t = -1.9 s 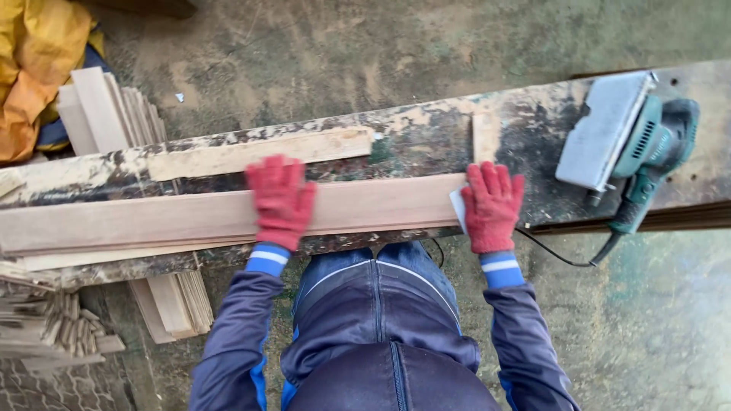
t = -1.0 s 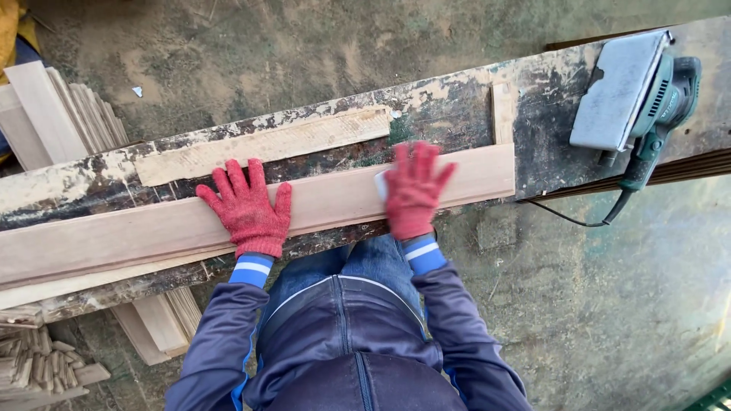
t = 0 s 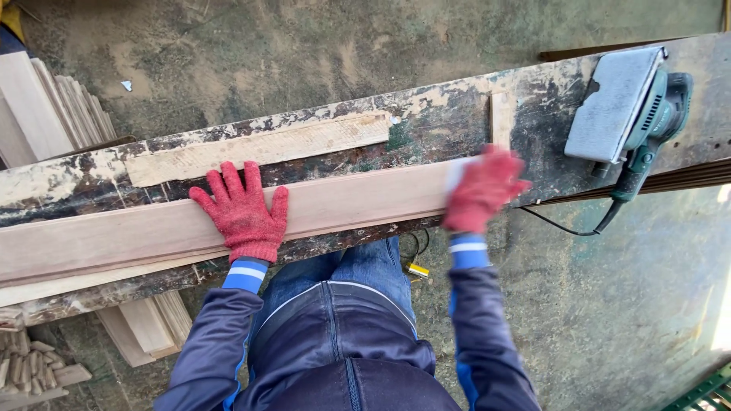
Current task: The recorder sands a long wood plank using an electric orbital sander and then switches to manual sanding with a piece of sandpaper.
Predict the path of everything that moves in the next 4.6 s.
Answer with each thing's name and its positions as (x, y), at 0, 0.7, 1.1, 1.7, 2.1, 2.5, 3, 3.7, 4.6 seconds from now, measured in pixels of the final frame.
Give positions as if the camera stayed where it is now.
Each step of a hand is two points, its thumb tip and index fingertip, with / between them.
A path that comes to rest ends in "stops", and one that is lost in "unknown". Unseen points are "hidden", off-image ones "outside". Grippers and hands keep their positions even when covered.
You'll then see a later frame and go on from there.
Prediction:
small white piece of sandpaper: (463, 179) (398, 185) (476, 173) (502, 177) (322, 215) (474, 193) (295, 222) (298, 212) (201, 222)
left hand: (283, 188)/(249, 162) (285, 188)/(251, 162) (286, 187)/(251, 161) (286, 187)/(252, 160) (287, 188)/(254, 164) (286, 192)/(253, 167) (218, 200)/(180, 176) (128, 210)/(82, 191) (131, 207)/(87, 188)
right hand: (473, 160)/(499, 142) (417, 173)/(425, 150) (496, 165)/(501, 139) (506, 159)/(524, 143) (323, 201)/(317, 173) (474, 177)/(493, 159) (289, 211)/(287, 185) (295, 190)/(290, 163) (223, 208)/(201, 179)

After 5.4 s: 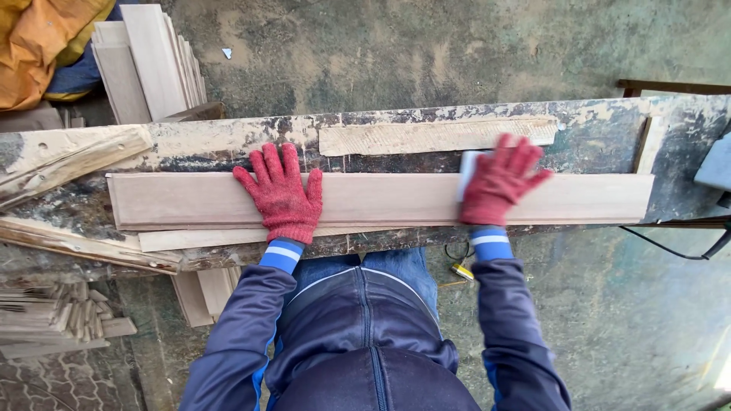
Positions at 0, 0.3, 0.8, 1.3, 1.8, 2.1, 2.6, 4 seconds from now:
small white piece of sandpaper: (472, 176) (357, 194) (378, 209) (418, 206) (460, 203) (429, 202) (579, 209) (620, 210)
left hand: (318, 172)/(287, 145) (318, 173)/(287, 147) (316, 170)/(286, 145) (317, 170)/(287, 143) (312, 167)/(281, 143) (313, 168)/(285, 144) (330, 173)/(303, 144) (447, 187)/(436, 162)
right hand: (464, 156)/(484, 129) (378, 181)/(371, 153) (377, 203)/(373, 172) (413, 202)/(415, 177) (443, 197)/(449, 166) (425, 193)/(429, 163) (581, 189)/(602, 167) (636, 197)/(649, 182)

